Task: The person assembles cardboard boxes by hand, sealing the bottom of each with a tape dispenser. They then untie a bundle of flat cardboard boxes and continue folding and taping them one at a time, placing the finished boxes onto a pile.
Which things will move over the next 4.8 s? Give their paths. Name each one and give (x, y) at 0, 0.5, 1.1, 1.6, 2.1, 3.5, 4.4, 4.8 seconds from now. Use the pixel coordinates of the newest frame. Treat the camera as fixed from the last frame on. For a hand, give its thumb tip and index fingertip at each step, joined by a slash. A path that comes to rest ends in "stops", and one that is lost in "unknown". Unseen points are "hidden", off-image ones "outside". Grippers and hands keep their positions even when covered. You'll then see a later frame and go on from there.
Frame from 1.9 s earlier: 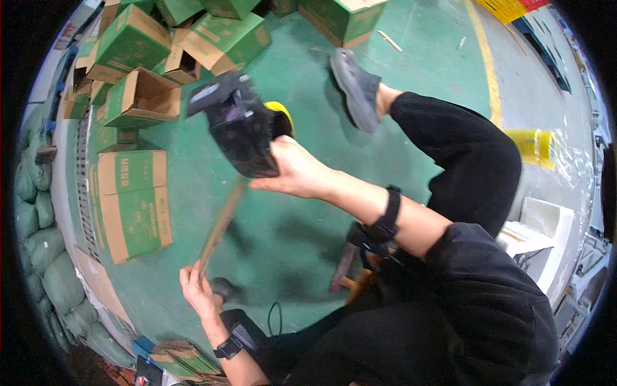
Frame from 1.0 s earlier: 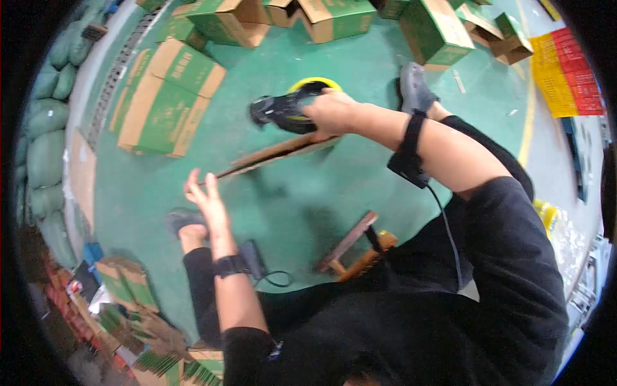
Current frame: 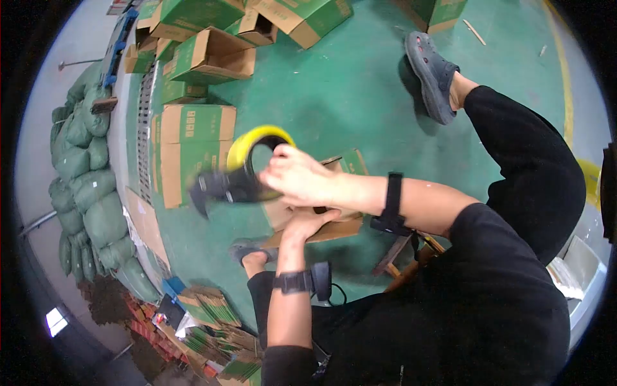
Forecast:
black tape dispenser with yellow tape roll: (246, 174) (283, 158) (281, 180) (295, 175) (229, 198) (341, 193) (322, 147) (501, 93)
green and brown cardboard box: (323, 201) (304, 205) (310, 203) (307, 204) (298, 204) (314, 197) (151, 34) hidden
left hand: (343, 217)/(315, 193) (262, 230)/(249, 222) (264, 201)/(256, 197) (268, 204)/(251, 201) (324, 227)/(295, 209) (270, 186)/(245, 188) unknown
right hand: (279, 195)/(267, 181) (314, 191)/(309, 177) (307, 190)/(299, 185) (307, 186)/(294, 176) (269, 206)/(232, 200) (367, 201)/(349, 185) (304, 104)/(298, 86) unknown

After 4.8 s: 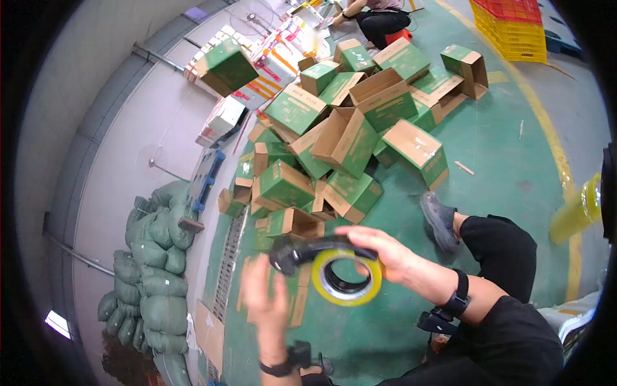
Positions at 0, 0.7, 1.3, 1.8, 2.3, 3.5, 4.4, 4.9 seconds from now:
black tape dispenser with yellow tape roll: (333, 265) (381, 309) (296, 318) (193, 308) (307, 266) (339, 293) (317, 285) (303, 311)
green and brown cardboard box: (292, 294) (292, 294) (292, 294) (292, 294) (269, 290) (338, 326) (350, 324) (350, 326)
left hand: (277, 287)/(255, 265) outside/(308, 383) unknown
right hand: (352, 236)/(339, 233) (399, 279)/(393, 285) unknown

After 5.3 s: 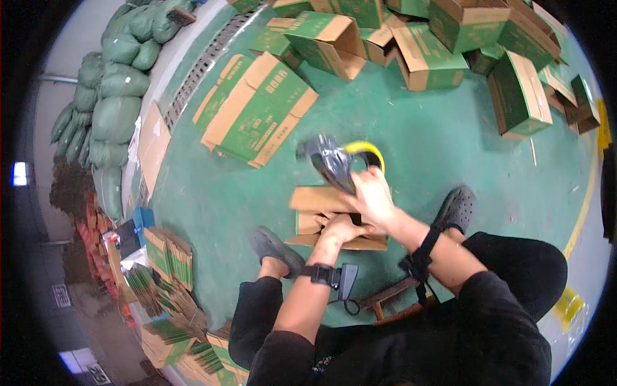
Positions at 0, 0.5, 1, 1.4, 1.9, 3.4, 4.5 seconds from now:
black tape dispenser with yellow tape roll: (339, 161) (343, 160) (340, 185) (345, 180) (346, 172) (380, 225) (470, 48)
green and brown cardboard box: (337, 218) (352, 210) (357, 212) (358, 211) (358, 206) (355, 207) hidden
left hand: (370, 233)/(344, 213) (305, 196)/(292, 193) (301, 199)/(299, 202) (301, 204)/(298, 204) (349, 248)/(336, 222) (342, 238)/(330, 226) unknown
right hand: (348, 195)/(352, 176) (354, 195)/(346, 182) (353, 201)/(345, 188) (351, 203)/(345, 192) (355, 199)/(345, 185) (400, 237)/(389, 221) (517, 69)/(486, 50)

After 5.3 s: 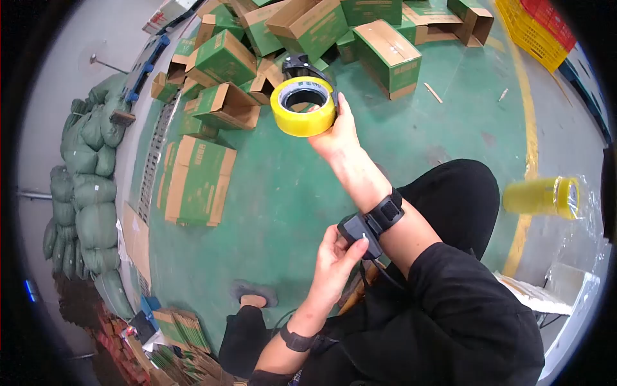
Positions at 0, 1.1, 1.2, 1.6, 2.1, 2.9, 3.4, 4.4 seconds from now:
black tape dispenser with yellow tape roll: (304, 96) (258, 152) (250, 164) (241, 162) (249, 156) (262, 190) (238, 186) (259, 200)
green and brown cardboard box: (201, 181) (201, 181) (201, 181) (204, 180) (260, 222) (274, 233) (280, 242) (285, 245)
left hand: (365, 241)/(357, 227) (186, 199)/(174, 196) (178, 198)/(167, 192) (183, 202)/(168, 191) (224, 249)/(221, 239) (224, 258)/(218, 254) (256, 242)/(239, 244) (236, 252)/(230, 245)
right hand: (338, 94)/(324, 93) (281, 144)/(265, 151) (264, 160)/(254, 168) (243, 170)/(239, 176) (260, 196)/(258, 179) (280, 213)/(279, 195) (244, 216)/(249, 200) (273, 222)/(268, 212)

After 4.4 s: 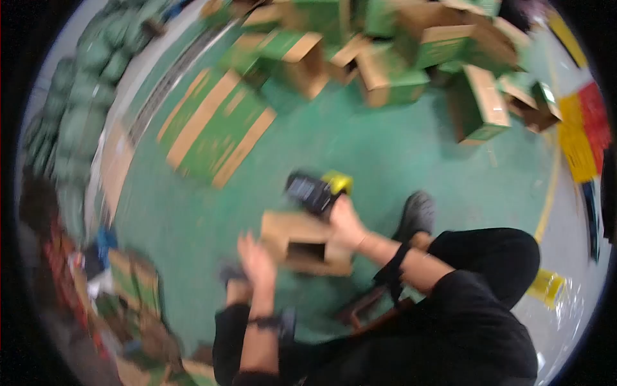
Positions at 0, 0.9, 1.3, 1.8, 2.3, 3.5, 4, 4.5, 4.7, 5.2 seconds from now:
black tape dispenser with yellow tape roll: (318, 192) (306, 196) (229, 224) (248, 239) (358, 236) (382, 67) (325, 183) (337, 137) (380, 133) (347, 214)
green and brown cardboard box: (308, 244) (317, 223) (324, 223) (305, 234) (323, 226) hidden hidden hidden hidden hidden
green and brown cardboard box: (221, 128) (221, 128) (221, 128) (221, 128) (221, 128) (221, 128) (224, 128) (255, 177) (287, 214) (305, 241)
left hand: (263, 242)/(256, 230) (316, 258)/(303, 234) (324, 258)/(305, 236) (315, 256)/(309, 238) (327, 261)/(311, 248) outside (198, 142)/(182, 126) (222, 198)/(220, 193) (251, 236)/(251, 232) (284, 260)/(283, 252)
right hand: (326, 225)/(325, 211) (313, 218)/(302, 205) (243, 229)/(225, 214) (222, 236)/(230, 225) (376, 245)/(363, 228) (421, 66)/(406, 55) (355, 173)/(334, 182) (371, 146)/(343, 145) (374, 177)/(363, 164) (346, 259)/(359, 231)

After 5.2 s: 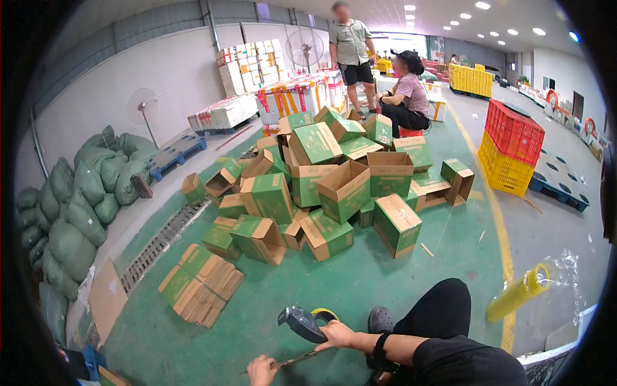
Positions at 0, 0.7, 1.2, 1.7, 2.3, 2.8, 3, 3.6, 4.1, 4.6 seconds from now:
green and brown cardboard box: (292, 360) (295, 352) (292, 354) (294, 355) (311, 353) (286, 360) (286, 360) (291, 359) (283, 363) (278, 360)
left hand: (275, 365)/(274, 361) (273, 362)/(272, 352) (274, 364)/(273, 353) (272, 363)/(271, 352) (273, 357)/(267, 336) outside outside outside (202, 379)/(205, 372) (233, 364)/(238, 365)

